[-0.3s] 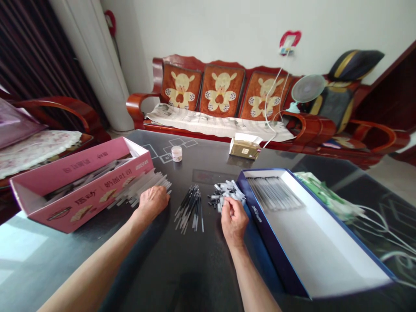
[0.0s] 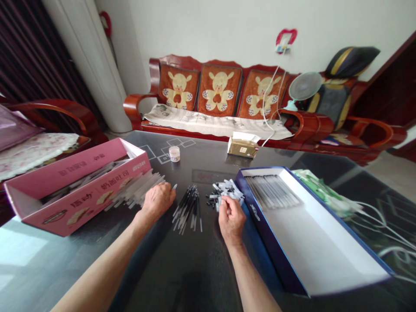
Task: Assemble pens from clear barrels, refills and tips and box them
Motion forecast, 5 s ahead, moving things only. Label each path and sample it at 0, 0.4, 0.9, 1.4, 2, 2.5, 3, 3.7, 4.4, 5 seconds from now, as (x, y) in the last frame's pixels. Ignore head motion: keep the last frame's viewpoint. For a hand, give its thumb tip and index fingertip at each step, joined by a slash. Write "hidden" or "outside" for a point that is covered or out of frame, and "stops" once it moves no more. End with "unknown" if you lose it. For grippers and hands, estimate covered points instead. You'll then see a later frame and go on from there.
clear pen barrel: (172, 192) (175, 193) (176, 188) (176, 192) (189, 185) (196, 188) (194, 192) (181, 194) (180, 194) (184, 195)
black ink refill: hidden (200, 215) (207, 209) (211, 193) (227, 184) (227, 183) (209, 191) hidden hidden hidden
left hand: (173, 189)/(170, 194) (182, 183)/(182, 183) (183, 184)/(185, 179) (180, 182)/(186, 178) (188, 187)/(190, 184) (189, 191)/(197, 183) (193, 195)/(200, 183) (195, 194)/(199, 186) (195, 195)/(197, 190) (198, 198)/(201, 193)
right hand: (224, 201)/(222, 199) (202, 220)/(199, 214) (208, 215)/(210, 217) (212, 201)/(213, 201) (226, 183)/(227, 182) (235, 181)/(237, 179) (210, 191)/(216, 186) (210, 194)/(208, 192) (207, 195)/(205, 192) (203, 197)/(201, 193)

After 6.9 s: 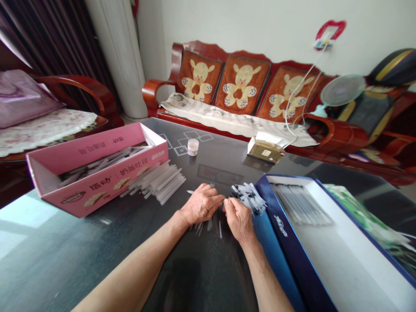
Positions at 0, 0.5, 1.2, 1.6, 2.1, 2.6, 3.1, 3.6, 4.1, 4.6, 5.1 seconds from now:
clear pen barrel: (206, 198) (206, 198) (213, 184) (207, 185) (201, 179) (203, 181) (211, 190) (212, 193) (213, 195) stops
clear pen cap: hidden hidden hidden hidden hidden (234, 186) (227, 195) (235, 192) (227, 194) (223, 195) (223, 196)
left hand: (222, 203)/(224, 201) (222, 203)/(223, 200) (208, 183)/(207, 190) (210, 181)/(209, 185) (206, 177)/(207, 176) (209, 177)/(212, 177) (214, 193)/(219, 186) (216, 196)/(221, 190) (217, 198)/(220, 195) (217, 197)/(215, 200) (218, 198)/(215, 200)
right hand: (227, 199)/(224, 210) (227, 199)/(223, 203) (230, 195)/(225, 199) (210, 205)/(208, 208) (244, 195)/(239, 194) (234, 186)/(233, 187) (228, 197)/(227, 190) (235, 194)/(237, 189) (228, 195)/(230, 191) (227, 195)/(226, 192) (225, 195)/(226, 194)

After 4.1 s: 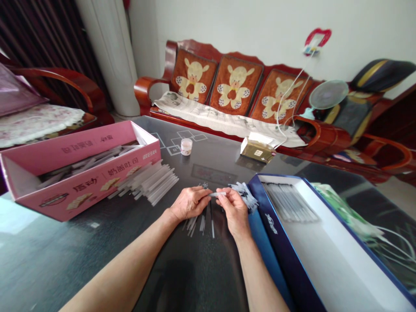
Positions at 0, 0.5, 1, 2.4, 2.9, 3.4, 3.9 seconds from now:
clear pen barrel: (205, 195) (205, 195) (205, 196) (291, 202) hidden hidden hidden
clear pen barrel: hidden hidden hidden hidden hidden (170, 180) (188, 184)
left hand: (210, 198)/(213, 195) (210, 197)/(207, 199) (210, 198)/(207, 200) (190, 178)/(193, 173) (189, 181)/(192, 178) (173, 186)/(170, 186) (191, 174)/(190, 169)
right hand: (220, 195)/(222, 190) (219, 195)/(219, 192) (217, 195)/(218, 193) (291, 201)/(292, 200) (229, 209)/(224, 203) (228, 207)/(223, 202) (223, 212)/(218, 209)

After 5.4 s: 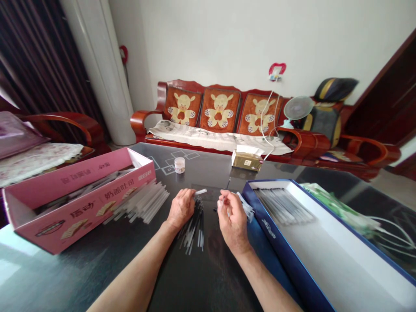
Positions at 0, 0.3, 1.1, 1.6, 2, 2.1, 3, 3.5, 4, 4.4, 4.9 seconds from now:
clear pen barrel: (194, 194) (193, 194) (202, 199) (193, 200) (189, 202) (190, 202) (191, 204) (193, 205) (194, 205) (194, 204) (206, 192)
black ink refill: (222, 199) (230, 189) (209, 194) hidden hidden hidden hidden hidden hidden hidden hidden
small black pen tip: hidden hidden hidden (215, 208) (212, 196) (211, 197) (209, 200) (210, 202) (211, 203) (211, 202) hidden
left hand: (189, 198)/(196, 196) (186, 198)/(193, 198) (205, 200)/(207, 190) (200, 197)/(201, 187) (204, 200)/(206, 195) (205, 201)/(207, 196) (206, 204)/(208, 199) (208, 206)/(211, 201) (209, 207)/(211, 203) (209, 207)/(212, 203) (205, 201)/(205, 195)
right hand: (222, 203)/(221, 194) (234, 189)/(227, 187) (225, 190)/(222, 183) (215, 209)/(213, 208) (215, 197)/(212, 194) (215, 198)/(212, 194) (211, 201)/(209, 198) (213, 202)/(211, 205) (213, 201)/(212, 207) (214, 202)/(212, 207) (222, 195)/(220, 200)

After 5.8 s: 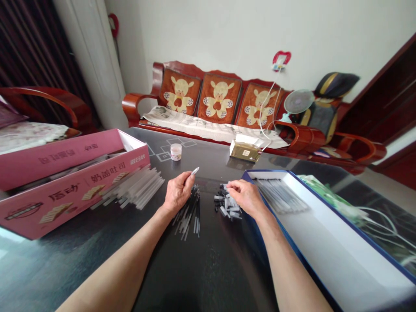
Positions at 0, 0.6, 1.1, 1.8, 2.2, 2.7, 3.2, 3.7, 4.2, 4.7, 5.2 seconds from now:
clear pen barrel: (188, 178) (196, 184) (197, 186) (200, 188) (199, 189) (201, 191) (207, 189) (293, 192) (280, 199) hidden hidden
clear pen cap: hidden (217, 197) (219, 183) (213, 184) (210, 187) (211, 190) (215, 191) hidden hidden hidden hidden
left hand: (193, 178)/(195, 176) (199, 185)/(200, 183) (201, 187)/(204, 183) (204, 191)/(208, 184) (204, 191)/(204, 191) (205, 193)/(204, 193) (205, 191)/(206, 185) (191, 181)/(193, 168) (184, 178)/(187, 170) (187, 181)/(191, 176) (170, 183)/(172, 180)
right hand: (229, 188)/(226, 189) (217, 197)/(214, 197) (221, 180)/(219, 175) (216, 181)/(216, 180) (213, 184)/(212, 182) (213, 188)/(214, 187) (209, 192)/(206, 190) (297, 194)/(292, 195) (285, 199)/(284, 206) (231, 198)/(225, 192) (227, 205)/(219, 199)

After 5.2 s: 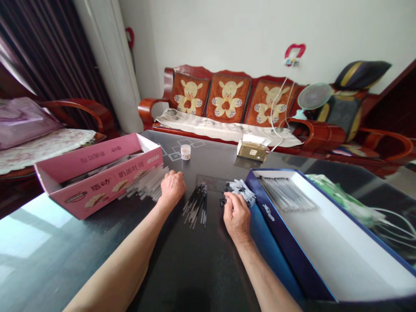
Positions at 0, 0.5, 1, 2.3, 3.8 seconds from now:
clear pen barrel: hidden hidden (174, 185) (195, 176) (205, 186)
black ink refill: hidden (209, 213) (217, 217) (214, 220) (232, 182)
left hand: (181, 180)/(182, 178) (175, 185)/(176, 185) (178, 187)/(182, 187) (193, 180)/(199, 172) (210, 190)/(215, 183)
right hand: (230, 200)/(224, 195) (213, 211)/(206, 208) (226, 206)/(217, 205) (215, 217)/(215, 222) (233, 179)/(235, 176)

